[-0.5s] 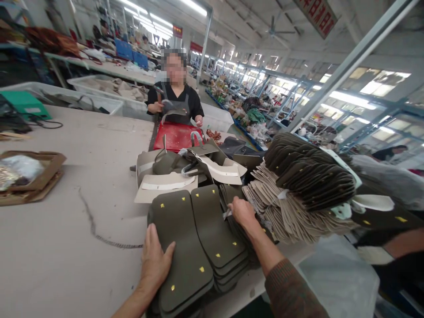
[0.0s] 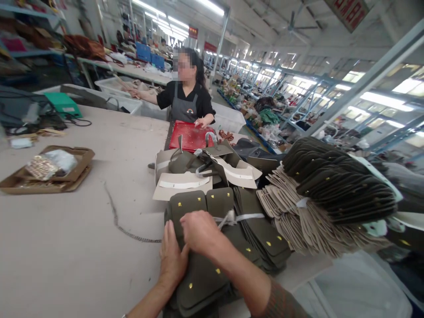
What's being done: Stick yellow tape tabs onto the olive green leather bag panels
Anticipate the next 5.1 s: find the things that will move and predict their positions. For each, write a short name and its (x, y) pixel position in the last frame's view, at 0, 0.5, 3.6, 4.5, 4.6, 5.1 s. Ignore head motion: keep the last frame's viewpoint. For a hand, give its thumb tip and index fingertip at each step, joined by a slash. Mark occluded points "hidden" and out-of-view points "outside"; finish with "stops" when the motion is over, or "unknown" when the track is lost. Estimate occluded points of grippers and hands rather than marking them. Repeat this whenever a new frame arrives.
grey patterned fabric tie strip: (222, 221) (177, 230) (173, 241) (189, 238) (187, 241) (193, 247)
right hand: (184, 227)/(181, 226) (193, 230)/(182, 222) (170, 235)/(172, 233) (187, 225)/(180, 224) (195, 219)/(188, 219) (197, 219)/(193, 225)

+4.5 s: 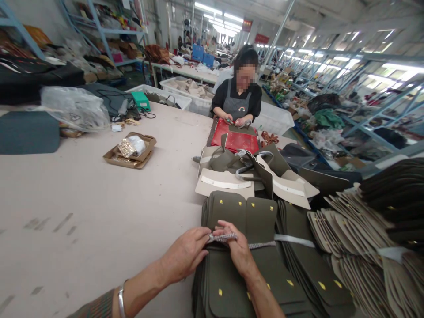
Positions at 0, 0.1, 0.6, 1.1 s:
grey patterned fabric tie strip: (221, 237) (220, 239) (224, 246) (228, 239)
left hand: (204, 253)/(215, 239) (204, 252)/(211, 245) (207, 238)/(212, 231) (213, 234)/(213, 229)
right hand: (228, 227)/(219, 223) (236, 223)/(227, 220) (238, 224)/(231, 227) (245, 221)/(237, 225)

